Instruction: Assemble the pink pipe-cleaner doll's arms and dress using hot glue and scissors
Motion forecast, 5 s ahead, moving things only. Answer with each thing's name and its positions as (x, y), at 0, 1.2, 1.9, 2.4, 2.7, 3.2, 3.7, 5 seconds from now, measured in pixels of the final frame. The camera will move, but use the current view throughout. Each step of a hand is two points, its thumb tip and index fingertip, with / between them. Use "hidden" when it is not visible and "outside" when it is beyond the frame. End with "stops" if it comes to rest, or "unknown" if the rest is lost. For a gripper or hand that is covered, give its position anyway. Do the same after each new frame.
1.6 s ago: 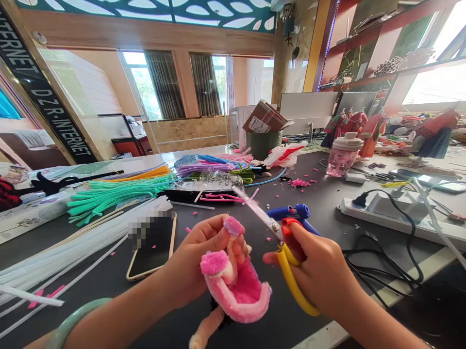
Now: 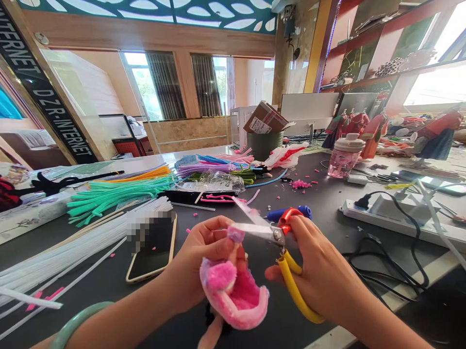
pink pipe-cleaner doll: (234, 289) (213, 267) (205, 270) (205, 263) (216, 252) (207, 256) (210, 256) (204, 246)
red and yellow scissors: (284, 244) (289, 238) (287, 237) (311, 226) (316, 218) (317, 220) (327, 213) (329, 213)
left hand: (240, 240)/(236, 236) (237, 240)/(231, 232) (237, 241)/(228, 239) (235, 236)/(232, 231) (233, 221)/(233, 222) (218, 227)/(224, 228) (224, 225)/(221, 227) (220, 233)/(217, 227)
right hand: (267, 257)/(281, 237) (283, 241)/(297, 226) (282, 241)/(299, 228) (296, 231)/(305, 231) (296, 231)/(302, 235) (296, 235)/(302, 234) (302, 227)/(311, 230) (306, 229)/(316, 232)

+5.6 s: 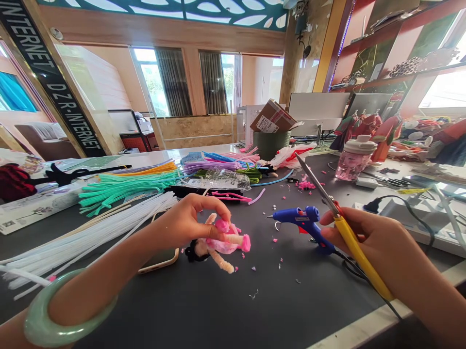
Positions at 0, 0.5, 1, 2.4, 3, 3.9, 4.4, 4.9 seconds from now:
pink pipe-cleaner doll: (218, 242) (216, 246) (216, 250) (245, 316) (251, 275) (256, 232) (262, 234) (267, 232)
red and yellow scissors: (338, 215) (335, 219) (319, 226) (306, 249) (317, 233) (344, 249) (349, 255) (347, 255)
left hand: (229, 233)/(226, 232) (230, 209)/(231, 204) (239, 216)/(230, 216) (274, 288)/(267, 281) (231, 207)/(237, 211) (283, 286)/(282, 247) (271, 280)/(262, 258) (271, 267)/(268, 272)
right hand: (314, 230)/(322, 233) (314, 231)/(320, 234) (299, 243)/(305, 242) (266, 288)/(274, 267) (285, 248)/(291, 247) (286, 269)/(301, 264) (279, 283)/(297, 267) (277, 287)/(294, 270)

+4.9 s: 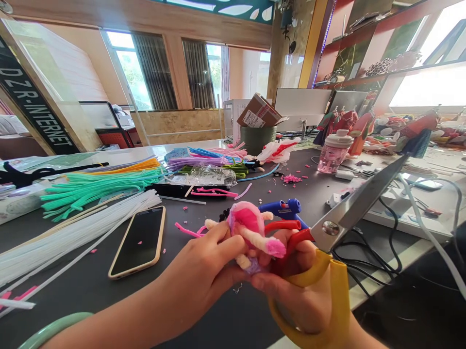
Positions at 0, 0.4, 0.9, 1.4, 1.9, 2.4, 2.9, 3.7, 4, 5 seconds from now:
pink pipe-cleaner doll: (246, 227) (221, 217) (213, 219) (210, 207) (211, 204) (200, 213) (170, 284) (189, 276) (190, 303) (198, 299)
red and yellow scissors: (320, 244) (297, 239) (272, 261) (275, 240) (274, 237) (274, 236) (284, 244) (291, 232) (271, 249) (252, 243)
left hand: (249, 263)/(248, 267) (218, 243)/(223, 239) (201, 246)/(203, 244) (203, 230)/(194, 237) (203, 224)/(209, 221) (208, 227)/(201, 228) (202, 251)/(222, 230) (210, 244)/(208, 232) (210, 260)/(208, 248) (214, 252)/(191, 247)
right hand: (254, 282)/(271, 264) (265, 260)/(289, 252) (267, 274)/(275, 257) (275, 249)/(285, 236) (271, 245)/(288, 239) (279, 241)/(291, 235) (299, 231)/(305, 240) (282, 238)/(293, 225) (263, 257)/(278, 241) (247, 257)/(254, 240)

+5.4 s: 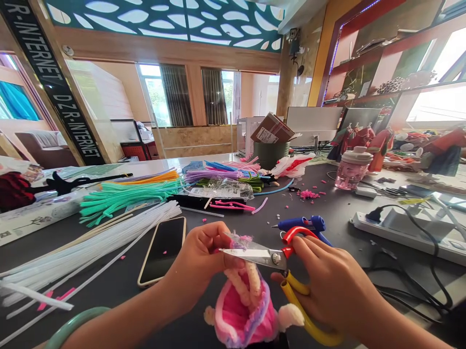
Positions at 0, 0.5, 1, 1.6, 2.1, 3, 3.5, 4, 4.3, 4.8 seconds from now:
pink pipe-cleaner doll: (245, 308) (245, 302) (252, 292) (246, 282) (231, 276) (211, 291) (219, 282) (222, 291) (225, 297) (223, 300)
red and yellow scissors: (282, 260) (280, 265) (279, 275) (291, 258) (309, 257) (293, 266) (290, 257) (288, 264) (283, 269) (282, 272)
left hand: (256, 260)/(228, 257) (251, 259)/(231, 253) (251, 250)/(240, 246) (249, 249)/(247, 239) (237, 252)/(239, 253) (230, 250)/(231, 266) (233, 245)/(245, 247) (240, 255)/(246, 256) (243, 260)/(254, 264) (248, 262)/(250, 267)
right hand: (278, 269)/(288, 258) (280, 275)/(282, 266) (269, 299)/(274, 305) (288, 284)/(288, 270) (302, 281)/(302, 247) (290, 274)/(303, 260) (291, 273)/(299, 255) (290, 274)/(295, 256) (288, 281)/(288, 259) (281, 275)/(287, 262)

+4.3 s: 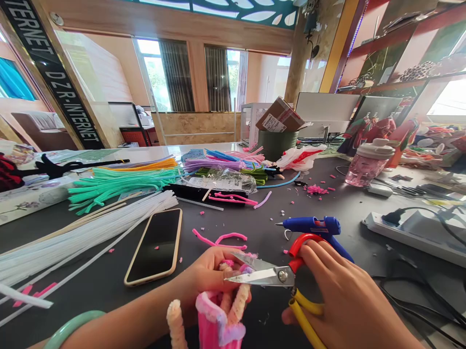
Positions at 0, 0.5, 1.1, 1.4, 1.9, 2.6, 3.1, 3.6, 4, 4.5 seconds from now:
pink pipe-cleaner doll: (220, 320) (218, 323) (218, 317) (218, 305) (216, 293) (213, 300) (216, 307) (224, 308) (227, 310) (230, 317)
red and yellow scissors: (290, 277) (290, 282) (287, 282) (285, 280) (270, 270) (270, 275) (287, 258) (295, 259) (290, 267) (276, 277)
left hand: (245, 273)/(257, 275) (250, 276)/(251, 276) (252, 278)/(244, 288) (252, 274)/(241, 284) (248, 265)/(244, 280) (245, 271)/(240, 283) (243, 268)/(247, 270) (241, 265)/(243, 258) (251, 279)/(242, 266) (251, 291)/(234, 276)
right hand: (295, 291)/(297, 267) (287, 286)/(295, 269) (282, 299)/(295, 284) (284, 300)/(298, 287) (269, 301)/(277, 267) (269, 295)/(282, 286) (275, 291)/(277, 248) (280, 287)/(293, 259) (276, 304)/(290, 264) (279, 300)/(282, 279)

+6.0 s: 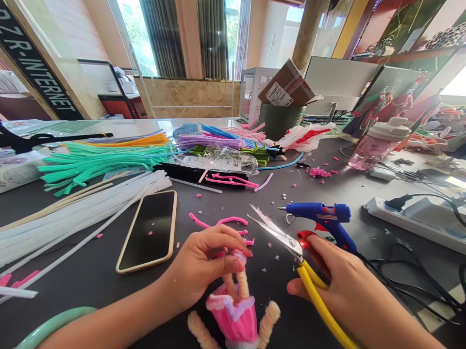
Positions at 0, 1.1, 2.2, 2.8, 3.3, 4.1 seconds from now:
pink pipe-cleaner doll: (234, 312) (236, 292) (243, 288) (246, 290) (259, 279) (269, 285)
red and yellow scissors: (299, 254) (289, 255) (287, 244) stops
left hand: (251, 263)/(249, 259) (235, 236)/(246, 232) (248, 265)/(250, 259) (242, 262)/(254, 291) (265, 250)/(264, 249) (257, 248)/(266, 234)
right hand: (286, 279)/(297, 256) (297, 272)/(297, 254) (246, 280)/(243, 292) (249, 281)/(255, 307) (249, 260)/(265, 286) (257, 243)/(254, 274)

